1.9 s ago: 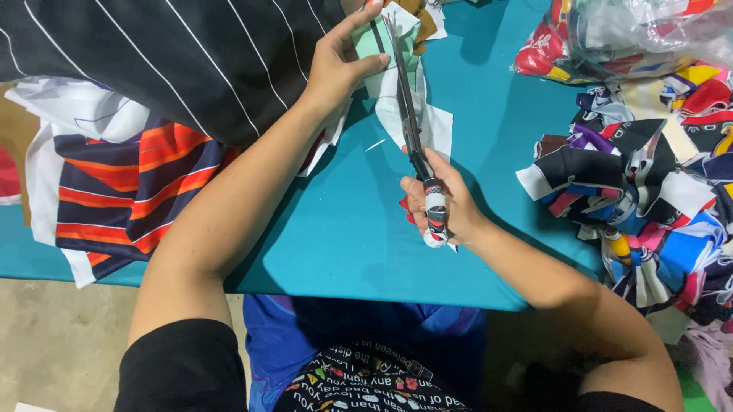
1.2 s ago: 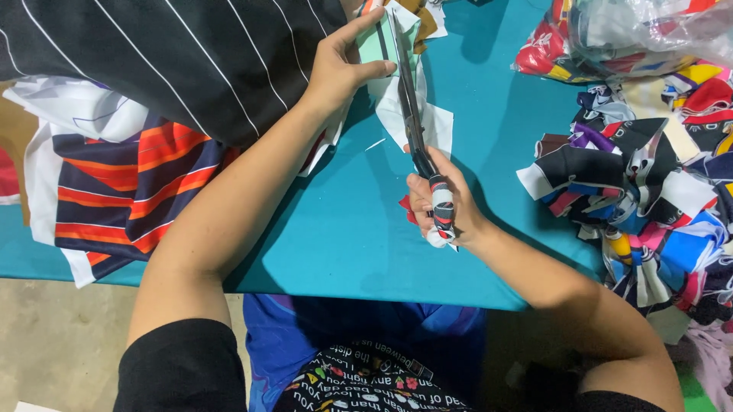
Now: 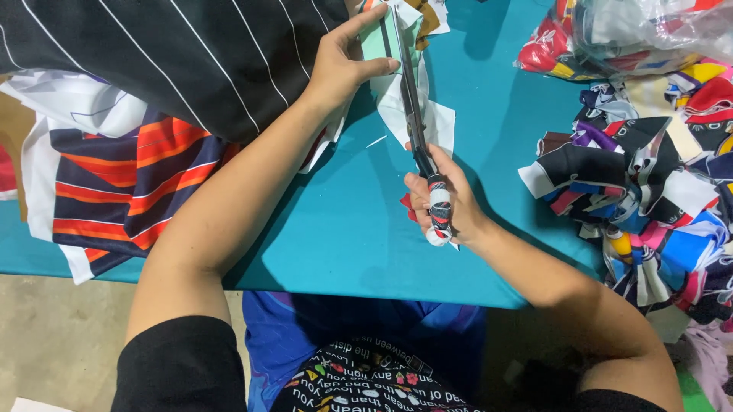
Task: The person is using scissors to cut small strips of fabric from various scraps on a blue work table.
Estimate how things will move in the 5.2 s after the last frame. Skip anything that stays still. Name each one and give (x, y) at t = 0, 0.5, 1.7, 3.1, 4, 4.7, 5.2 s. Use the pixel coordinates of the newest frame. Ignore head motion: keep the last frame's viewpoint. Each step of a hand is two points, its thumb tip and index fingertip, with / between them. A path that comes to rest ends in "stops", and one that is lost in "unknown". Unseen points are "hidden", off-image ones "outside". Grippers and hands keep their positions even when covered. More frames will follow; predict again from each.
left hand: (393, 64)/(385, 10) (394, 63)/(386, 12) (397, 62)/(390, 15) (397, 60)/(389, 15) (397, 60)/(394, 20) (396, 56)/(393, 19) (402, 66)/(399, 23)

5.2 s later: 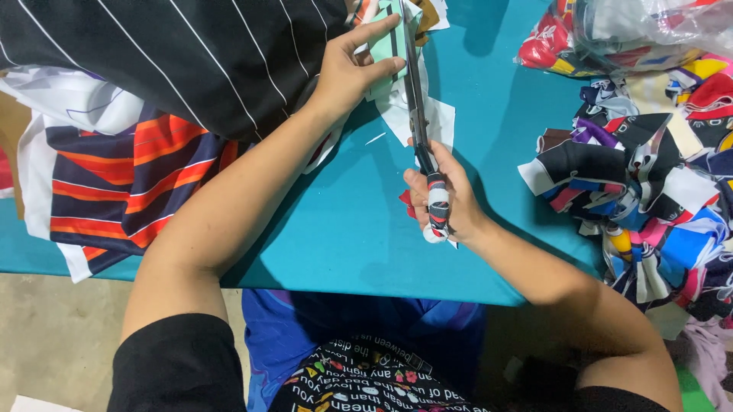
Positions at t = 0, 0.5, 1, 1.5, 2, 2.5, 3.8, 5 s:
large scissors with fabric-wrapped handles: (421, 143) (423, 144) (424, 143) (424, 143) (425, 143) (425, 142) (460, 114) (456, 116)
mint green fabric with dark stripes and white edge: (391, 48) (393, 50) (394, 52) (396, 54) (393, 53) (395, 54) (400, 59) (409, 69)
left hand: (402, 63)/(398, 19) (404, 66)/(400, 22) (407, 70)/(404, 27) (408, 71)/(406, 29) (401, 62)/(403, 30) (406, 66)/(405, 30) (398, 64)/(408, 35) (382, 92)/(423, 107)
right hand: (408, 173)/(406, 148) (408, 172)/(407, 146) (411, 170)/(408, 143) (408, 170)/(408, 142) (412, 166)/(409, 143) (414, 166)/(409, 141) (444, 136)/(453, 100) (460, 107)/(423, 146)

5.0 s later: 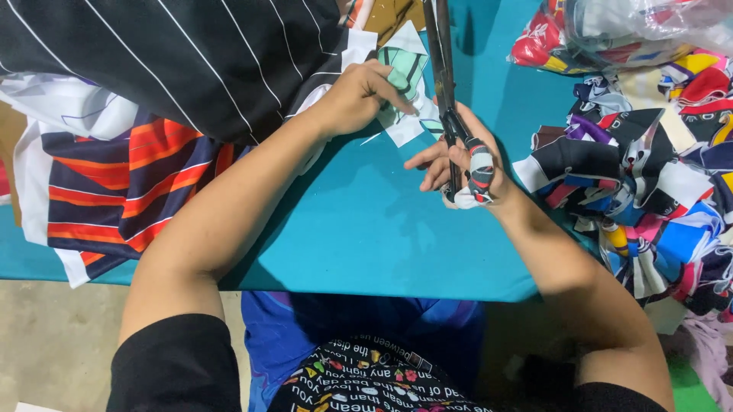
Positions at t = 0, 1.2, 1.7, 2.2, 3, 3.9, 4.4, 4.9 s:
large scissors with fabric-wrapped handles: (449, 117) (420, 139) (418, 139) (417, 139) (417, 139) stops
mint green fabric with dark stripes and white edge: (401, 71) (360, 51) (369, 47) (377, 47) (375, 50) (362, 59) stops
left hand: (375, 94)/(416, 108) (361, 34)/(353, 0) (381, 53)/(368, 2) (389, 61)/(371, 6) (383, 55)/(381, 15) (369, 38)/(364, 8) (375, 48)/(368, 11) (376, 43)/(371, 13)
right hand: (452, 108)/(417, 147) (431, 169)/(404, 142) (419, 172)/(403, 141) (421, 177)/(405, 140) (412, 168)/(404, 142) (422, 179)/(399, 140) (425, 179)/(401, 140) (432, 181)/(400, 141)

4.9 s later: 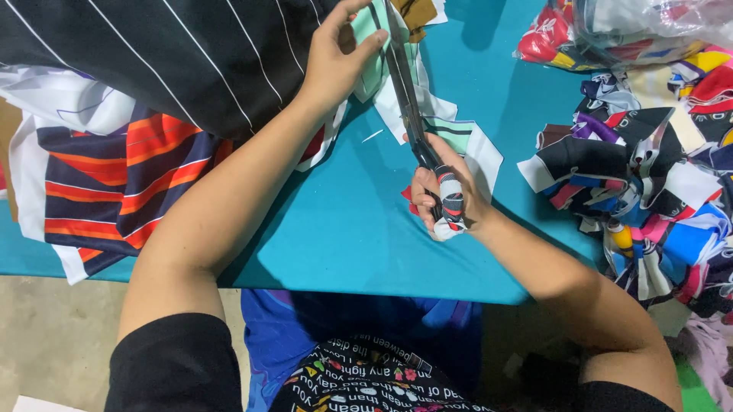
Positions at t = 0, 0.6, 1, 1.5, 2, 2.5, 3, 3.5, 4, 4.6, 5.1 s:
mint green fabric with dark stripes and white edge: (372, 50) (373, 46) (378, 43) (379, 45) (380, 44) (381, 45) (385, 47) (387, 50) (388, 52) (392, 53) (393, 55)
left hand: (382, 37)/(377, 5) (383, 41)/(381, 7) (392, 49)/(386, 5) (393, 53)/(387, 6) (394, 55)/(386, 9) (396, 59)/(386, 8) (398, 61)/(389, 9) (401, 64)/(394, 13) (402, 66)/(395, 13) (406, 69)/(397, 14) (407, 72)/(399, 15)
right hand: (438, 179)/(405, 137) (421, 168)/(405, 137) (439, 177)/(409, 135) (416, 173)/(409, 137) (413, 174)/(409, 138) (414, 171)/(409, 139) (410, 172)/(410, 139) (414, 171)/(412, 138) (417, 170)/(413, 136) (411, 170)/(413, 137) (417, 168)/(415, 136)

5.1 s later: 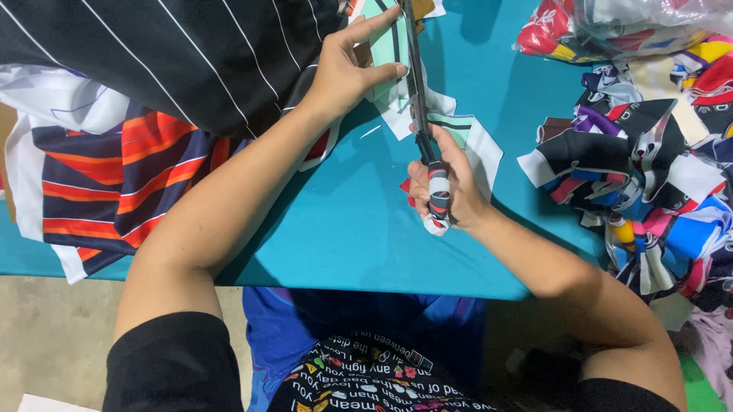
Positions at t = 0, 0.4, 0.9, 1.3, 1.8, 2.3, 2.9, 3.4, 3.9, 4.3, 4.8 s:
left hand: (404, 66)/(396, 8) (404, 67)/(398, 13) (387, 40)/(392, 11) (393, 49)/(387, 5) (396, 54)/(391, 8) (398, 56)/(390, 7) (399, 57)/(392, 9) (398, 55)/(393, 9) (401, 56)/(393, 9) (401, 58)/(394, 11) (405, 63)/(398, 14)

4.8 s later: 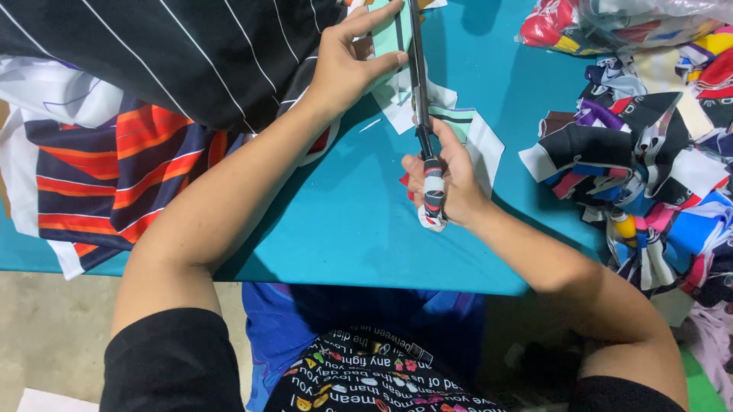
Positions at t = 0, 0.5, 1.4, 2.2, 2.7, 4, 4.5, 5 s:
left hand: (405, 55)/(398, 4) (391, 39)/outside (387, 32)/(388, 5) (391, 36)/(387, 4) (392, 36)/(389, 3) (397, 41)/(393, 1) (385, 29)/(385, 2) (381, 25)/(387, 6)

